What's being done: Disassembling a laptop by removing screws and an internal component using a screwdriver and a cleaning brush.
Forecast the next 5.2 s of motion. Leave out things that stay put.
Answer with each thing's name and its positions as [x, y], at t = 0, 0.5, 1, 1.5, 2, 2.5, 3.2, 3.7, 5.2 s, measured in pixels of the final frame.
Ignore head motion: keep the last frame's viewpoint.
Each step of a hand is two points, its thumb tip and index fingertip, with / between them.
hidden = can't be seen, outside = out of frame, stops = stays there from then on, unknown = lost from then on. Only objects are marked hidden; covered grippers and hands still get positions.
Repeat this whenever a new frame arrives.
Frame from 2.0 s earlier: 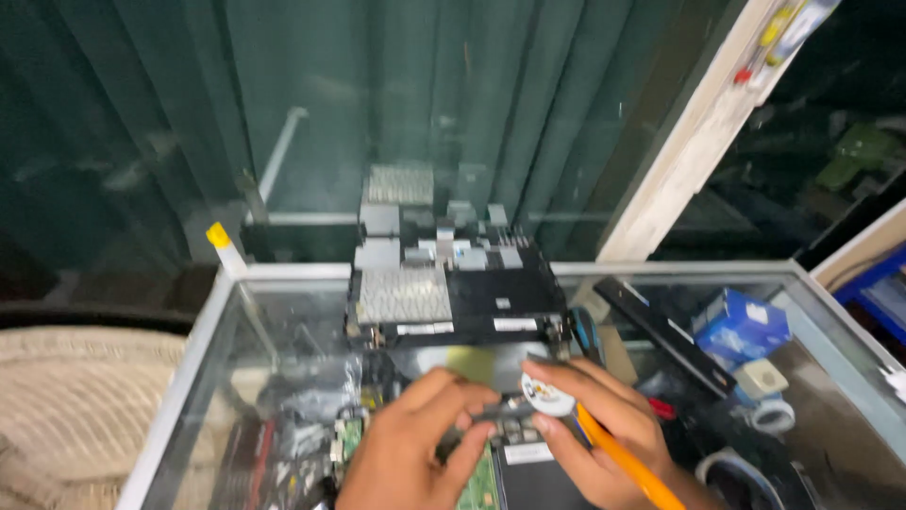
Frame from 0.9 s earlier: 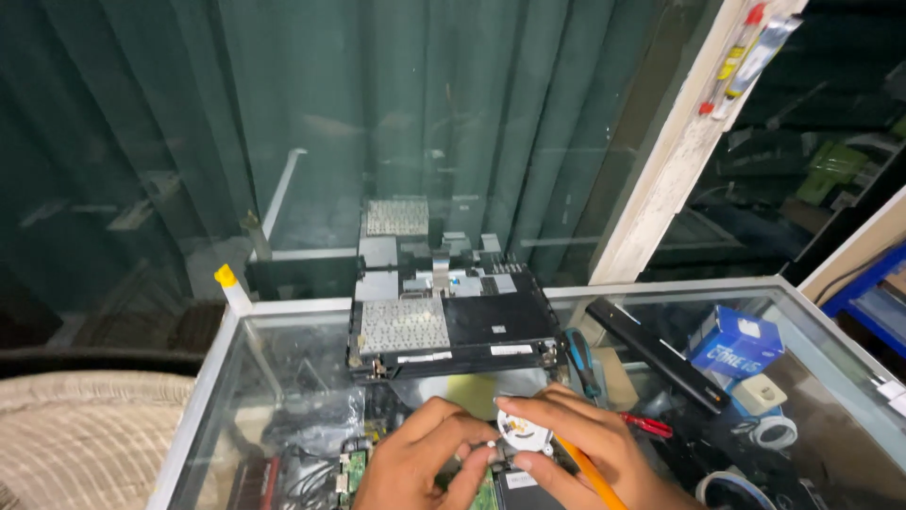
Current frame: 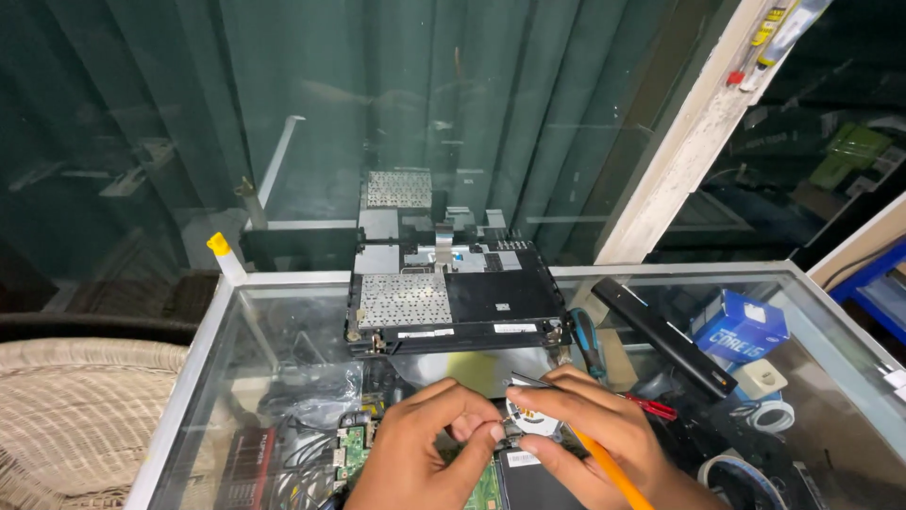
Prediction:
silver laptop fan plate: [532, 414] [531, 416] [529, 414] [528, 416] [530, 419] [529, 419] [530, 417] [533, 416] [483, 413]
left hand: [494, 423]/[498, 431] [494, 420]/[499, 427] [493, 418]/[498, 424] [491, 421]/[498, 425] [494, 421]/[498, 429] [491, 424]/[496, 426] [491, 428]/[496, 424] [481, 419]/[489, 414] [455, 418]/[463, 413]

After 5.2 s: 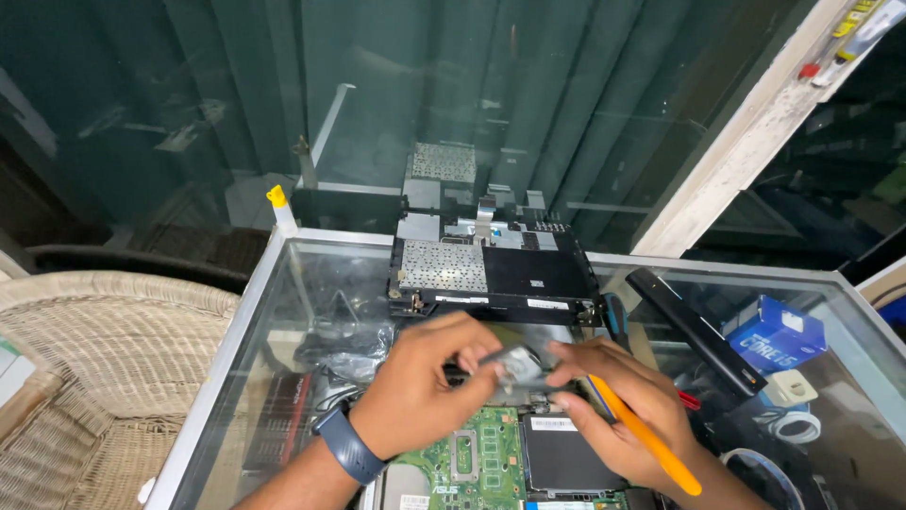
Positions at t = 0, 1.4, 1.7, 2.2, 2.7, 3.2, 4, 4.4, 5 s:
orange-handled cleaning brush: [626, 417] [678, 389] [672, 388] [658, 388] stops
silver laptop fan plate: [521, 367] [470, 321] [483, 358] [502, 366] [505, 381] [504, 381] [485, 337] [476, 341] [470, 343]
left hand: [493, 369]/[501, 366] [451, 313]/[459, 315] [464, 341]/[463, 351] [489, 351]/[476, 361] [474, 336]/[478, 338] [474, 373]/[495, 359] [458, 332]/[478, 318] [446, 339]/[465, 325] [442, 339]/[460, 325]
right hand: [560, 398]/[554, 347] [642, 347]/[599, 313] [631, 350]/[592, 312] [620, 351]/[587, 315] stops

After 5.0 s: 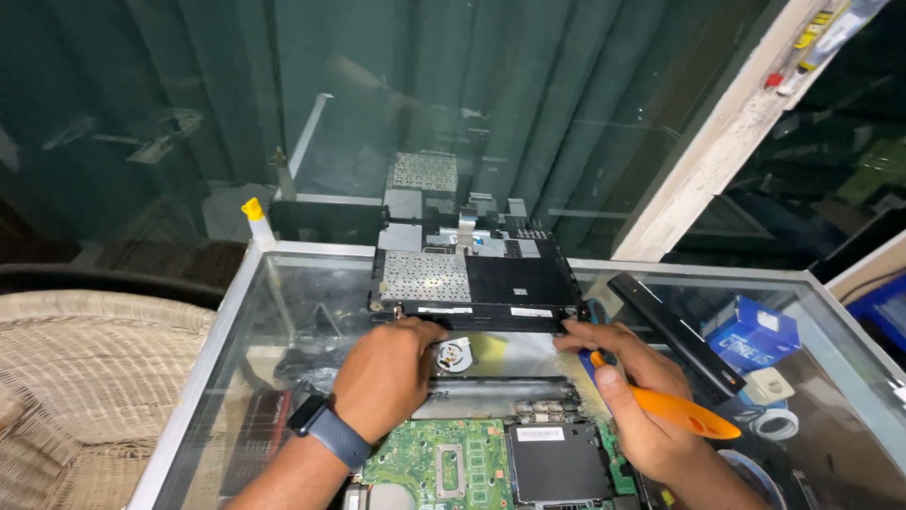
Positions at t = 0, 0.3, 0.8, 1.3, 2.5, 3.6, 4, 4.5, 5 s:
orange-handled cleaning brush: [636, 397] [662, 392] [665, 375] [578, 385] [487, 328] [498, 337] stops
blue and black screwdriver: [593, 313] [593, 313] [593, 313] [593, 313] [593, 313] [593, 313] [609, 327] [659, 288] outside
left hand: [423, 351]/[443, 336] [480, 386]/[493, 372] [465, 354]/[477, 347] [490, 389]/[500, 360] [430, 329]/[413, 343] [430, 332]/[428, 326] [439, 339]/[446, 333] [471, 375]/[478, 362] [485, 395]/[493, 386]
right hand: [604, 364]/[570, 326] [612, 350]/[584, 322] [676, 337]/[610, 324] [555, 402]/[542, 336] [564, 352]/[552, 325] [613, 334]/[606, 308] [596, 352]/[608, 322] [653, 307]/[646, 283] outside/[893, 149]

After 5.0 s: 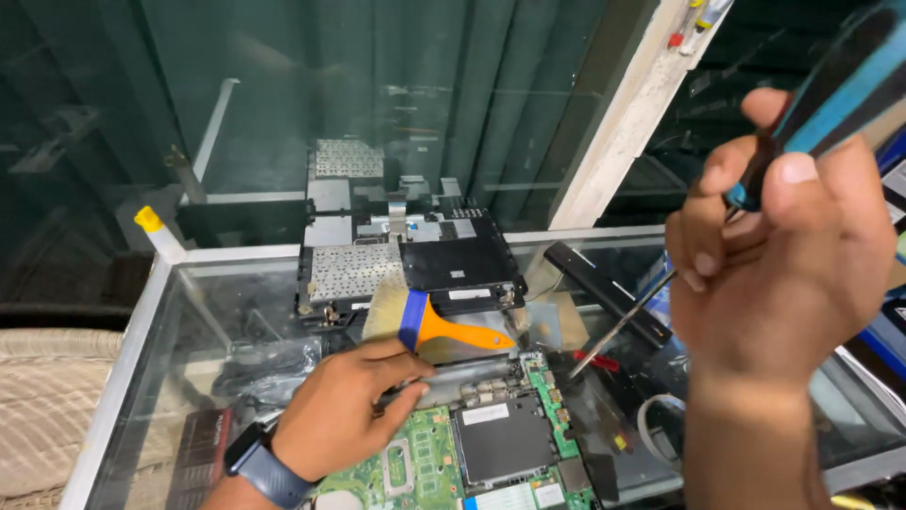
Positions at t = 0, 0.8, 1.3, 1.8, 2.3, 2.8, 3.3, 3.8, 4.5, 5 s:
blue and black screwdriver: [750, 195] [598, 226] [604, 220] [589, 226] [582, 242] [616, 248] [604, 257] [600, 232] [621, 239] [632, 226]
left hand: [422, 385]/[431, 375] [417, 378]/[426, 369] [417, 375]/[427, 368] [415, 375]/[425, 367] [410, 367]/[418, 364] stops
right hand: [780, 169]/[758, 109] [635, 189]/[586, 165] [632, 192]/[579, 166] [615, 199]/[567, 171] [624, 220]/[589, 213] [587, 304]/[553, 288] [572, 317]/[566, 311] [550, 309]/[546, 283] [577, 310]/[554, 283] [592, 298]/[556, 270]

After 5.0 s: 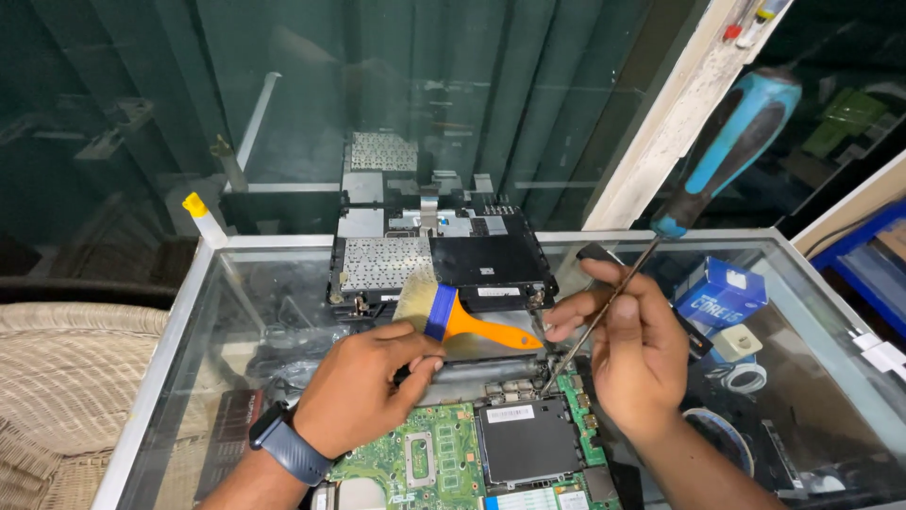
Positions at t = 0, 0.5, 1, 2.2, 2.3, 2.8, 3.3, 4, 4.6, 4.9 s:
blue and black screwdriver: [674, 222] [672, 240] [676, 228] [675, 229] [678, 224] [680, 229] [677, 213] [691, 218] [699, 214] [718, 209]
left hand: [433, 362]/[439, 362] [435, 363]/[441, 360] [437, 364]/[446, 365] [438, 364]/[444, 363] [437, 364]/[445, 361] [434, 358]/[443, 357] [467, 384]/[476, 364] [521, 391]/[526, 403] [523, 382]/[539, 395] [511, 384]/[537, 393]
right hand: [625, 299]/[588, 269] [612, 307]/[590, 273] [612, 301]/[590, 263] [609, 299]/[606, 296] [625, 302]/[595, 271] [631, 305]/[592, 266] [623, 295]/[607, 254] [636, 297]/[609, 265] [642, 293]/[614, 257] [651, 289]/[624, 253]

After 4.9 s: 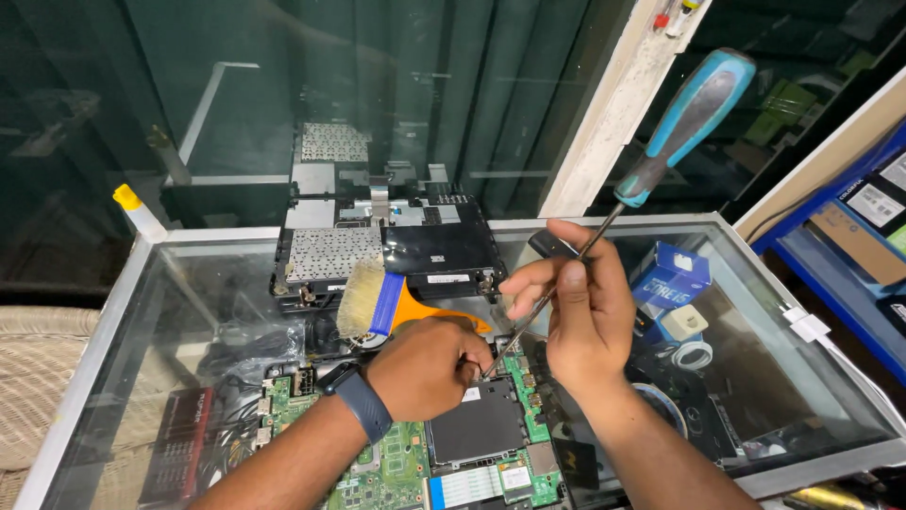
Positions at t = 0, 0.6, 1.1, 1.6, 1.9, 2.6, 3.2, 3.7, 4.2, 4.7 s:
blue and black screwdriver: [634, 187] [618, 192] [618, 191] [629, 187] [627, 178] [626, 178] [624, 185] [620, 189] stops
left hand: [459, 367]/[485, 375] [443, 367]/[456, 381] [458, 371]/[468, 383] [470, 377]/[468, 384] [491, 368]/[481, 382] [496, 372]/[493, 366] [468, 356]/[484, 367] [467, 361]/[465, 375] stops
right hand: [576, 266]/[554, 233] [568, 267]/[543, 239] [570, 266]/[545, 242] [579, 263]/[554, 237] [582, 257]/[554, 231] [584, 255]/[556, 231] [575, 258]/[550, 241] [570, 262]/[545, 246] [565, 260]/[543, 263] [569, 259]/[545, 259]

